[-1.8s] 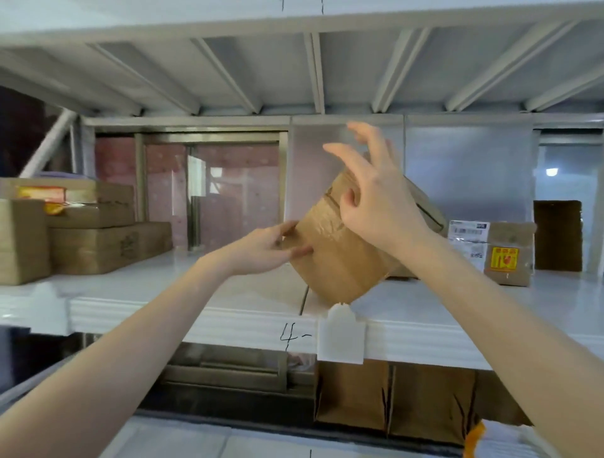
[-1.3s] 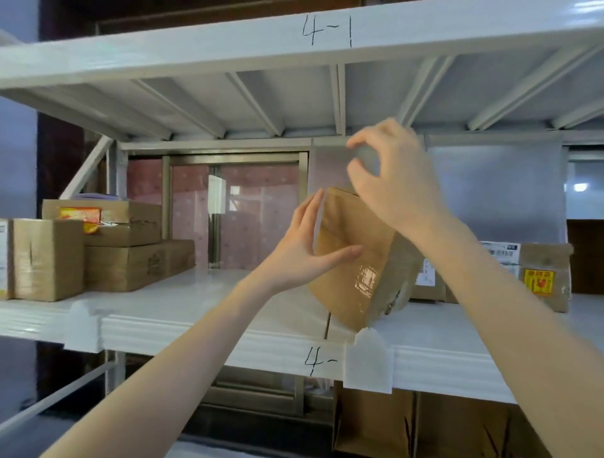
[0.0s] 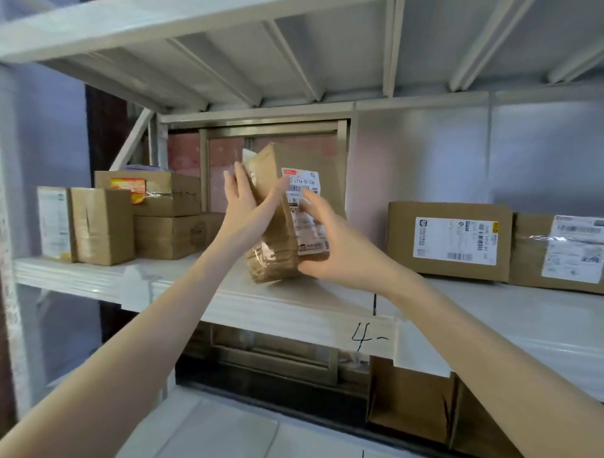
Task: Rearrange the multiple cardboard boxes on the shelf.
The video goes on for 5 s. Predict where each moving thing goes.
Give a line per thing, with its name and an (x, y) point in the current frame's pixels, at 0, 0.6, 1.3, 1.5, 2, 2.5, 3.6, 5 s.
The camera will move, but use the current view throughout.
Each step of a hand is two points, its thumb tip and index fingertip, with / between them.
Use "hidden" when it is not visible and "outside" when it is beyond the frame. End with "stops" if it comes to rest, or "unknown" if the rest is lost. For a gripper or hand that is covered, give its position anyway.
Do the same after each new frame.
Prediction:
long crumpled taped cardboard box: (288, 215) (260, 240) (218, 234) (213, 232) (226, 233) stops
cardboard box with large white shipping label: (449, 241) (449, 241) (449, 241) (449, 241) (449, 241) (449, 241) (341, 199) (190, 218)
left hand: (289, 179)/(241, 162) (246, 206)/(248, 204) (203, 202)/(206, 214) (200, 204)/(195, 216) (251, 203)/(256, 181) (382, 219)/(375, 183) (316, 189)/(284, 150) (155, 187)/(130, 168)
right hand: (297, 260)/(300, 183) (262, 237)/(277, 206) (233, 226)/(240, 215) (230, 226)/(236, 217) (269, 215)/(279, 182) (420, 226)/(435, 184) (357, 187)/(376, 139) (203, 213)/(219, 177)

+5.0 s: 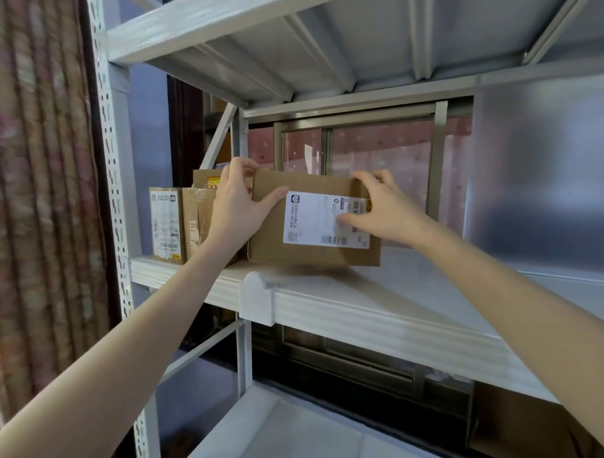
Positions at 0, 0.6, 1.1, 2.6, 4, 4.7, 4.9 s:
cardboard box with large white shipping label: (314, 219) (293, 229) (292, 228) (306, 239) stops
cardboard box with yellow and red stickers: outside outside outside outside outside outside (463, 88)
left hand: (288, 185)/(259, 164) (296, 204)/(271, 183) (278, 197)/(248, 168) outside outside (555, 184)/(536, 67) (421, 150)/(392, 46)
right hand: (336, 214)/(349, 171) (323, 227)/(326, 188) (329, 225)/(328, 189) outside outside (565, 202)/(587, 78) (449, 175)/(457, 100)

